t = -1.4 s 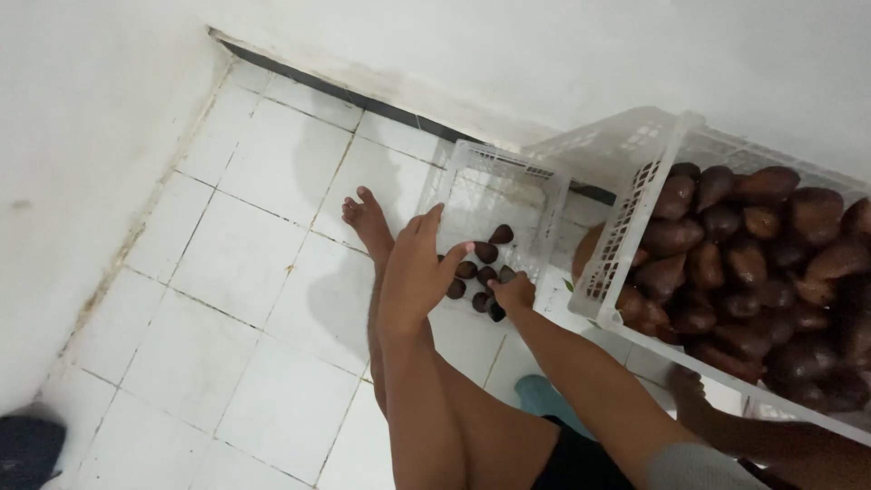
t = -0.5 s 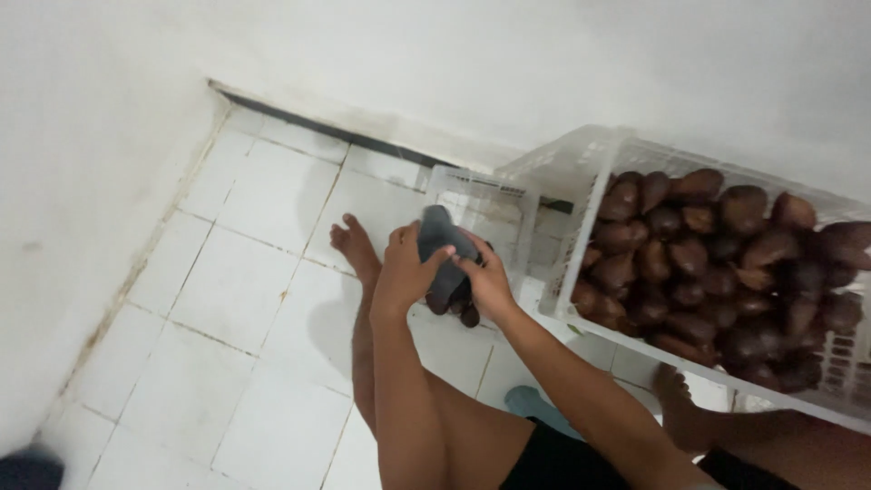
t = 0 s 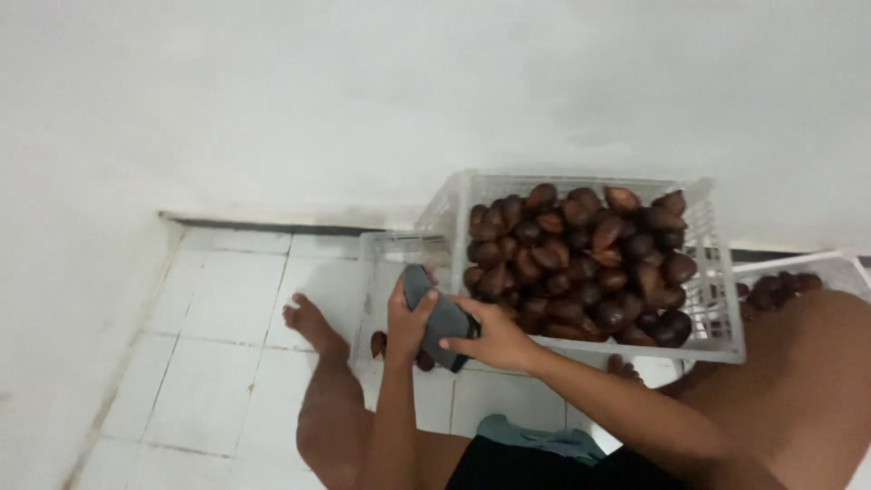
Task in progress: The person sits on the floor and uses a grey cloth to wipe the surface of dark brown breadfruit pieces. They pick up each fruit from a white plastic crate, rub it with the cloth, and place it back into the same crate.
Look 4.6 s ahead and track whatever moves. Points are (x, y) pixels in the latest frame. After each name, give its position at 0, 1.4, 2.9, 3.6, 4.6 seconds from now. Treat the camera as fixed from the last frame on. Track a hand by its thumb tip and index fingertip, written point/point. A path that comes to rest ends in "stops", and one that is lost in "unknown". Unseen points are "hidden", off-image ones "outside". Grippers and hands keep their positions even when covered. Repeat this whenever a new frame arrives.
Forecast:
grey cloth: (441, 318) (726, 229) (678, 234) (677, 233) (659, 233)
dark brown fruit: hidden (547, 257) (614, 235) (618, 246) (625, 242)
left hand: (435, 283)/(431, 271) (564, 268)/(556, 247) (636, 249)/(616, 212) (640, 275)/(617, 232) (657, 249)/(638, 224)
right hand: (442, 347)/(436, 306) (739, 251)/(760, 195) (687, 262)/(699, 191) (689, 261)/(702, 195) (665, 263)/(667, 208)

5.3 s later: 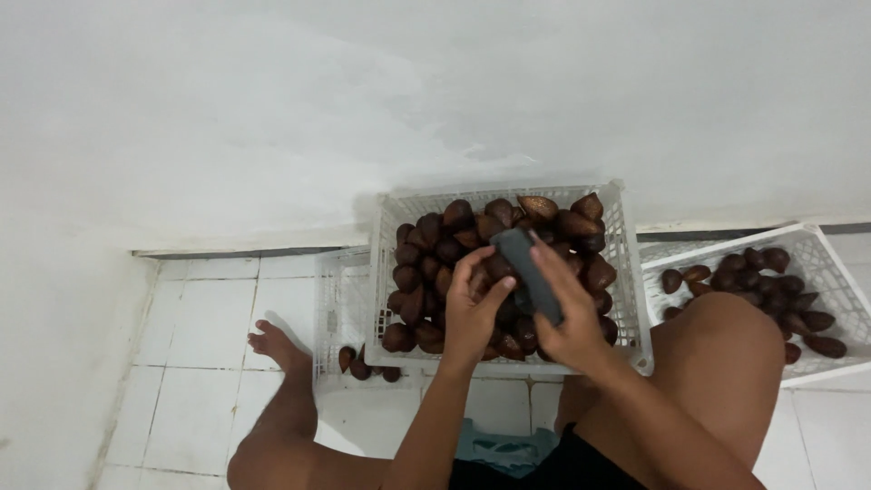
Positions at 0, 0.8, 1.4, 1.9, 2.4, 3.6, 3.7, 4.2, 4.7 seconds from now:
grey cloth: (527, 269) (516, 257) (492, 276) (491, 282) (497, 263) (475, 296) (482, 282) (527, 273) (490, 279)
dark brown fruit: (498, 272) (486, 276) (480, 290) (475, 291) (483, 281) (476, 304) (478, 298) (494, 295) (487, 300)
left hand: (514, 278)/(495, 251) (480, 277)/(477, 260) (485, 295)/(474, 269) (485, 291)/(471, 267) (491, 290)/(475, 265) (484, 302)/(479, 286) (489, 300)/(482, 286) (494, 301)/(484, 284) (495, 303)/(487, 290)
right hand: (540, 305)/(530, 249) (525, 284)/(531, 230) (509, 307)/(481, 255) (488, 304)/(486, 264) (509, 272)/(503, 245) (468, 310)/(466, 277) (480, 290)/(479, 265) (540, 263)/(536, 267) (494, 283)/(490, 264)

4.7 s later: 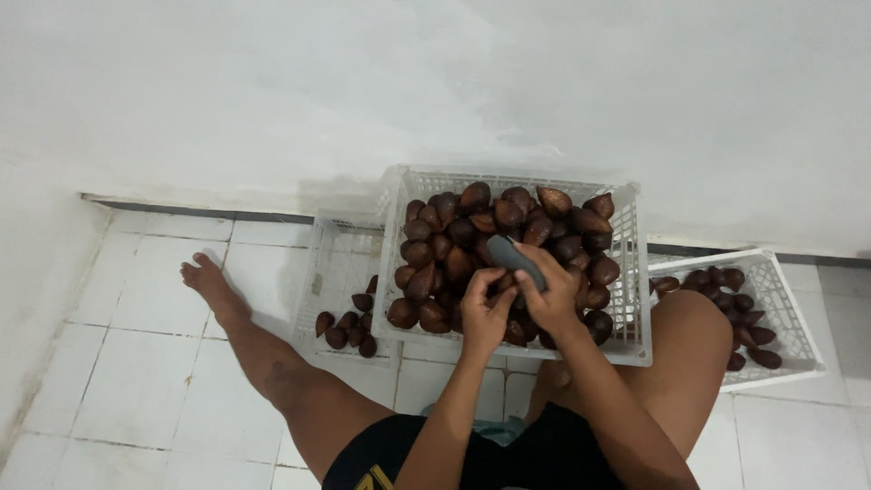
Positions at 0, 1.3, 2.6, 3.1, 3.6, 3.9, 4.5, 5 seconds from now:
grey cloth: (514, 261) (536, 256) (547, 260) (523, 270) (530, 266) (533, 267) (520, 272) (532, 270)
dark brown fruit: (504, 283) (501, 274) (526, 284) (509, 290) (511, 284) (509, 285) (503, 288) (511, 286)
left hand: (512, 286)/(504, 273) (505, 282)/(486, 273) (527, 292)/(525, 276) (523, 293)/(521, 274) (515, 290)/(513, 273) (515, 290)/(503, 277) (513, 284)/(505, 276) (522, 293)/(511, 272)
right hand: (519, 266)/(516, 246) (562, 256)/(552, 236) (559, 261)/(564, 244) (512, 279)/(526, 251) (531, 277)/(533, 249) (524, 269)/(536, 249) (527, 276)/(522, 260) (528, 269)/(535, 260)

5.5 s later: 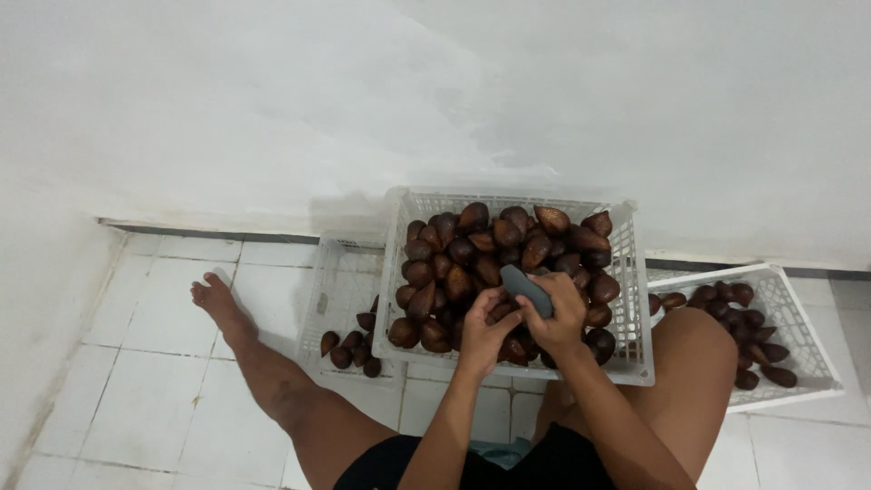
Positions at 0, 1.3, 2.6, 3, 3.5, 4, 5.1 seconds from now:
grey cloth: (527, 291) (522, 286) (522, 284) (520, 283) (524, 299) (521, 288) (543, 282)
right hand: (515, 291)/(529, 276) (516, 284)/(524, 270) (512, 281)/(523, 267) (512, 279)/(522, 265) (521, 304)/(525, 280) (512, 288)/(524, 271) (551, 280)/(556, 271)

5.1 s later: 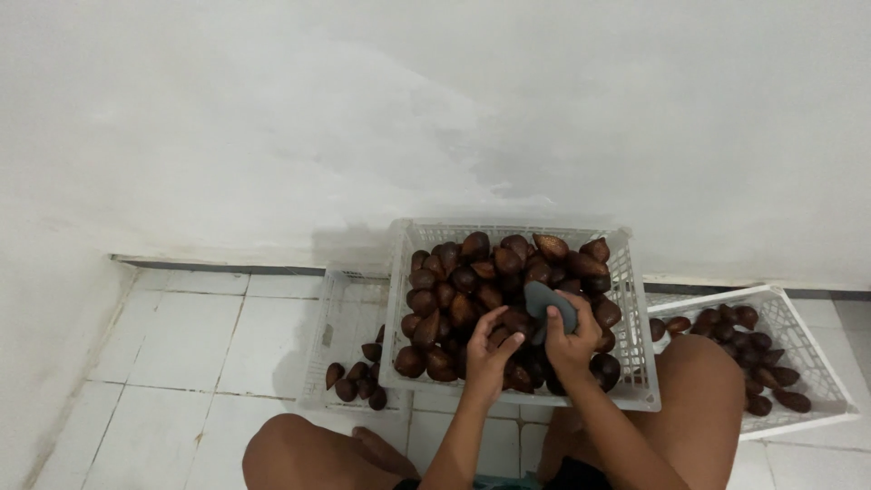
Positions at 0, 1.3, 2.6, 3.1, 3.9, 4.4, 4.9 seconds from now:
dark brown fruit: (513, 324) (527, 336) (527, 344) (529, 341) (535, 339) (523, 331) (514, 324)
left hand: (522, 332)/(507, 306) (532, 335)/(530, 322) (546, 355)/(533, 334) (539, 347)/(527, 331) (545, 349)/(537, 327) (525, 335)/(522, 319) (517, 329)/(508, 311)
right hand: (555, 304)/(560, 295) (569, 296)/(562, 297) (562, 300)/(551, 304) (554, 299)/(546, 297) (577, 289)/(564, 297) (555, 293)/(550, 297) (535, 302)/(535, 284)

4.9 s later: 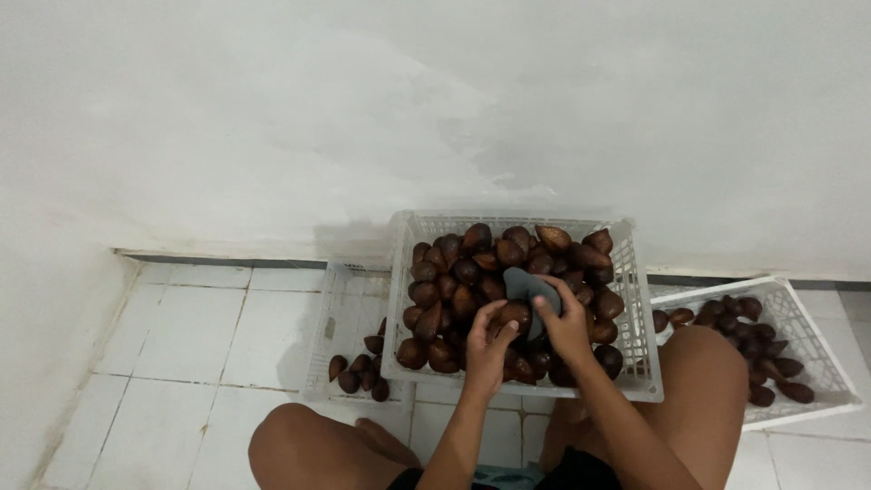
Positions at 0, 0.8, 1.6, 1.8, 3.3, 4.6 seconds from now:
grey cloth: (532, 293) (547, 295) (407, 324) (341, 367) (296, 373) (577, 291)
dark brown fruit: (513, 316) (517, 315) (373, 329) (320, 379) hidden hidden
left hand: (516, 321)/(507, 303) (523, 326)/(505, 312) (358, 328)/(360, 302) (258, 300)/(264, 279) (270, 285)/(256, 271) (499, 364)/(496, 336)
right hand: (534, 293)/(534, 275) (544, 290)/(552, 284) (393, 329)/(400, 296) (332, 372)/(342, 346) (280, 365)/(305, 347) (586, 293)/(593, 277)

